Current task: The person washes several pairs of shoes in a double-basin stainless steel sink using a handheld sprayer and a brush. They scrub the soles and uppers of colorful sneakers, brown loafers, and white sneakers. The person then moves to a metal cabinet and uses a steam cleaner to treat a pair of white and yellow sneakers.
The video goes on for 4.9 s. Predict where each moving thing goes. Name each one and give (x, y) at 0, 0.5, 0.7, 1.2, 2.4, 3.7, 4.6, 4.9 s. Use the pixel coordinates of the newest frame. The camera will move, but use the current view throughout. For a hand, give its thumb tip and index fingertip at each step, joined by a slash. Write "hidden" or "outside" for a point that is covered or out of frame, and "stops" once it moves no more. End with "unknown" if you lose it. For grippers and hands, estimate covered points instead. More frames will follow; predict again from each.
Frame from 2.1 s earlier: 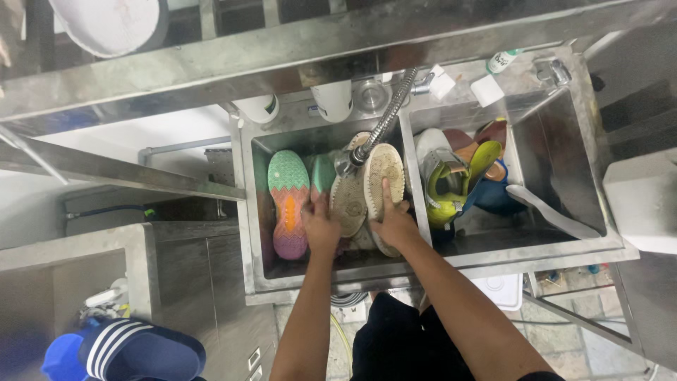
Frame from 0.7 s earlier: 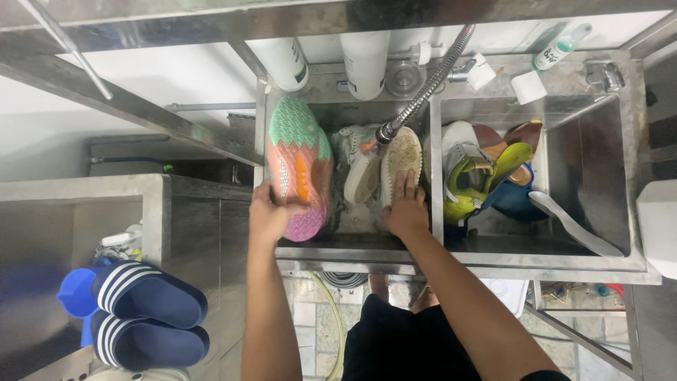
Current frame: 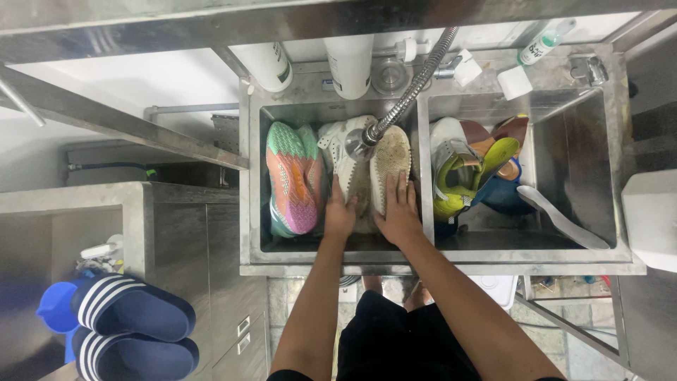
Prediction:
green, orange and pink sneaker: (312, 175) (312, 175) (312, 175) (312, 175) (312, 175) (359, 170) (368, 146) (364, 151)
white shoe with beige sole: (347, 164) (345, 173) (347, 174) (353, 164) (356, 166) (352, 185) stops
white shoe with beige sole: (391, 171) (385, 165) (386, 163) (390, 149) (403, 148) (412, 149) (415, 158) (424, 163)
left hand: (356, 196)/(334, 171) (338, 201)/(324, 190) (349, 207)/(324, 197) (366, 201)/(357, 160) (357, 198)/(357, 164) (340, 210)/(338, 153) (381, 156)/(357, 123) (346, 164)/(326, 135)
right hand: (376, 214)/(392, 174) (372, 207)/(380, 170) (375, 197)/(382, 163) (378, 205)/(384, 163) (371, 189)/(381, 159) (366, 208)/(367, 182) (385, 212)/(389, 180) (393, 219)/(397, 188)

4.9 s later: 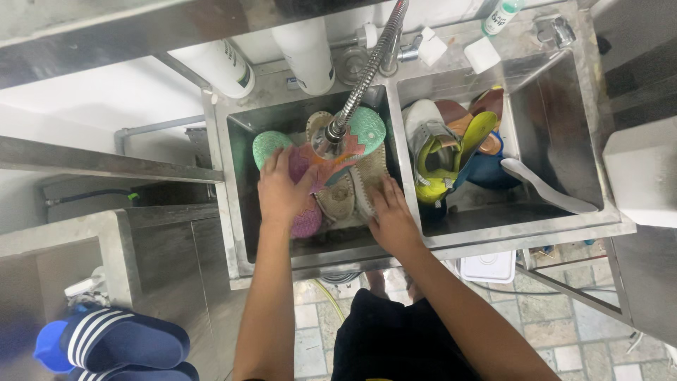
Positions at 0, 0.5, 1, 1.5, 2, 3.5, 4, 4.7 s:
white shoe with beige sole: (369, 178) (371, 181) (372, 184) (370, 184) (367, 186) (389, 199) stops
white and yellow sneaker: (434, 156) (434, 156) (434, 156) (434, 156) (434, 156) (434, 156) (463, 161) (583, 249)
left hand: (315, 171)/(291, 144) (302, 185)/(278, 164) (284, 197)/(271, 184) (283, 214)/(270, 200) (284, 213)/(268, 196) outside outside (456, 208)/(434, 188)
right hand: (373, 220)/(372, 188) (379, 229)/(375, 206) (380, 229)/(378, 207) (380, 230)/(378, 207) (382, 231)/(380, 207) (574, 302)/(571, 287) (473, 191)/(486, 162) (602, 302)/(617, 288)

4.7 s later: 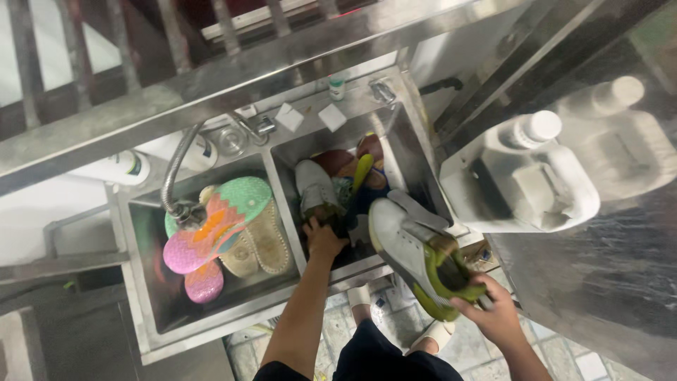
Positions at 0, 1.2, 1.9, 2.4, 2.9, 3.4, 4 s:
white and yellow sneaker: (425, 257) outside outside outside outside (666, 175) outside
white and yellow sneaker: (318, 197) (602, 312) outside (658, 134) (671, 138) (671, 138) (649, 101)
left hand: (348, 238)/(328, 223) (550, 334)/(553, 293) outside (674, 176)/(676, 161) (676, 189)/(652, 163) (613, 211)/(568, 204) (610, 129)/(581, 130)
right hand: (453, 302)/(463, 287) outside outside (674, 266)/(658, 235) outside outside outside

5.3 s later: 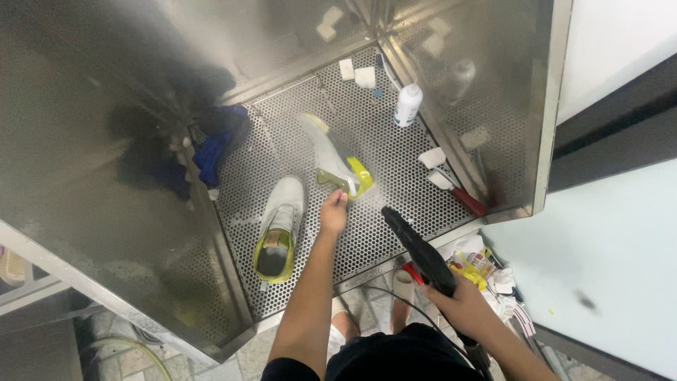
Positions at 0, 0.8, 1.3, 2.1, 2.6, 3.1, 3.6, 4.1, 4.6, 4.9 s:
white and yellow sneaker: (336, 159) (338, 160) (340, 158) (351, 157) (348, 161) (349, 162) (348, 162) (350, 158) (347, 157) (335, 158)
black spray gun with yellow trigger: (425, 259) (418, 264) (419, 262) (445, 268) (429, 259) (426, 254) (421, 253) (422, 253) (421, 255) (436, 251)
left hand: (345, 195)/(343, 191) (344, 199)/(340, 189) (358, 207)/(347, 190) (368, 204)/(366, 190) (371, 203)/(367, 192) (374, 202)/(368, 189) (373, 201)/(367, 189) (372, 200)/(366, 183) (366, 199)/(347, 181) (352, 203)/(347, 188)
right hand: (425, 290)/(435, 294) (417, 296)/(423, 293) (422, 311)/(422, 287) (445, 304)/(452, 301) (427, 294)/(434, 291) (422, 288)/(434, 291) (417, 286)/(428, 289) (419, 285)/(429, 288) (419, 291)/(431, 297) (435, 289)/(437, 286)

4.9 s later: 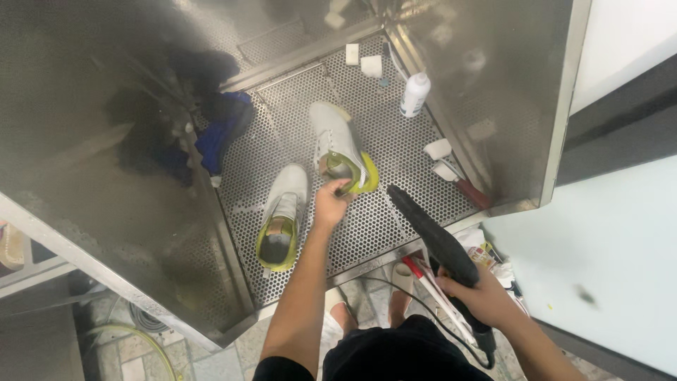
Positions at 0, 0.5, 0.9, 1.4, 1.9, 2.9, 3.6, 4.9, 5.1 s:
white and yellow sneaker: (341, 149) (337, 151) (339, 149) (337, 150) (338, 153) (346, 159) (346, 158) (351, 171) (343, 172)
black spray gun with yellow trigger: (440, 243) (426, 257) (430, 235) (418, 249) (434, 244) (434, 243) (422, 256) (445, 266) (447, 261)
left hand: (356, 195)/(351, 180) (333, 197)/(339, 180) (332, 201)/(341, 177) (331, 202)/(341, 172) (337, 203)/(341, 178) (332, 174)/(326, 165) (331, 182)/(328, 168) (319, 157)/(327, 151) (347, 173)/(328, 158)
right hand: (437, 282)/(439, 280) (427, 291)/(435, 289) (430, 271)/(437, 274) (422, 281)/(427, 282) (431, 284)/(434, 282) (429, 277)/(437, 279) (422, 289)/(430, 291) (444, 300)/(449, 303) (446, 296)/(451, 298)

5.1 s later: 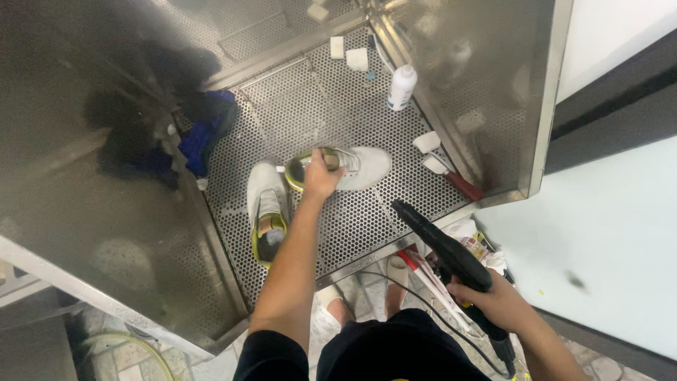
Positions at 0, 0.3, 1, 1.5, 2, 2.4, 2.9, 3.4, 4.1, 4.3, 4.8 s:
white and yellow sneaker: (341, 168) (335, 164) (355, 172) (350, 173) (350, 175) (347, 174) (347, 169) (346, 171) (352, 172) (358, 171) (364, 168)
black spray gun with yellow trigger: (450, 253) (455, 244) (418, 250) (410, 249) (409, 253) (395, 249) (381, 246) (382, 248) (373, 255) (409, 242) (452, 254)
left hand: (345, 169)/(325, 155) (333, 172)/(325, 169) (311, 185)/(335, 180) (339, 201)/(338, 192) (338, 201)/(337, 193) (336, 200)/(338, 190) (339, 205)/(337, 189) (334, 196)/(330, 185) (331, 199)/(332, 194) (352, 193)/(350, 183) (358, 188)/(336, 166)
right hand: (451, 288)/(456, 290) (454, 281)/(456, 278) (420, 285)/(430, 278) (416, 285)/(427, 278) (414, 286)/(423, 274) (401, 284)/(411, 276) (390, 279)/(395, 269) (394, 286)/(397, 268) (385, 292)/(389, 274) (414, 279)/(418, 263) (452, 291)/(455, 284)

